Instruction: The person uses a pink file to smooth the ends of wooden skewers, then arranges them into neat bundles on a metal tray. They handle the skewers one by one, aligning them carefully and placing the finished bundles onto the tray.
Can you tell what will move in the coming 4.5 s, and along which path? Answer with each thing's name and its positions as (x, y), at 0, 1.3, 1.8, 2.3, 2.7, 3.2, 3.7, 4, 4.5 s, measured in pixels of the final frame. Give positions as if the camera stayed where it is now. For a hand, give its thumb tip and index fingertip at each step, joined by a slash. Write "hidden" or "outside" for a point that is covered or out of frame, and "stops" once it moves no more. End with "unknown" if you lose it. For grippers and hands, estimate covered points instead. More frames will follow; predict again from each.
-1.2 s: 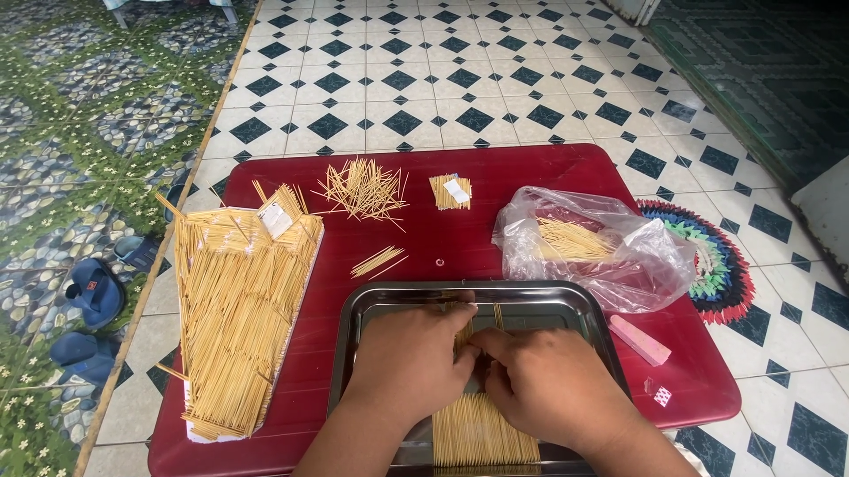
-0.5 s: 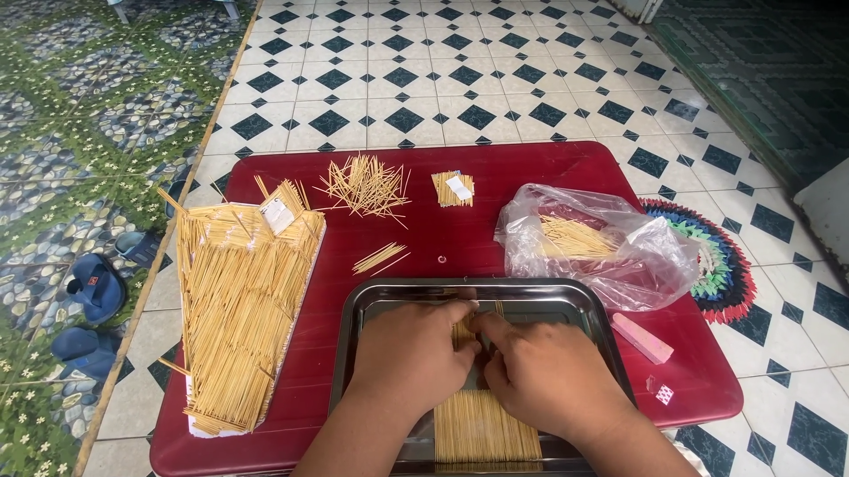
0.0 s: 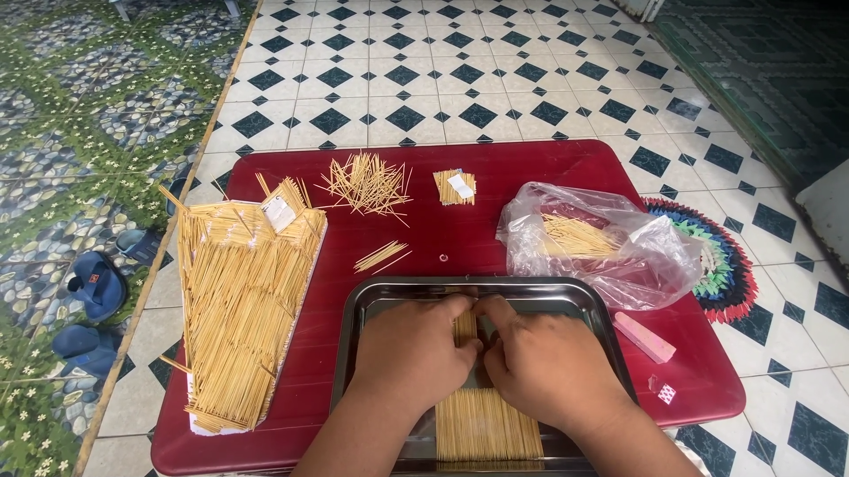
right hand: (499, 348)/(491, 315) (497, 353)/(486, 320) (501, 357)/(489, 329) (497, 352)/(485, 314) (498, 346)/(488, 314) (494, 343)/(482, 308) (495, 354)/(483, 317) (500, 359)/(485, 325) (515, 338)/(502, 310)

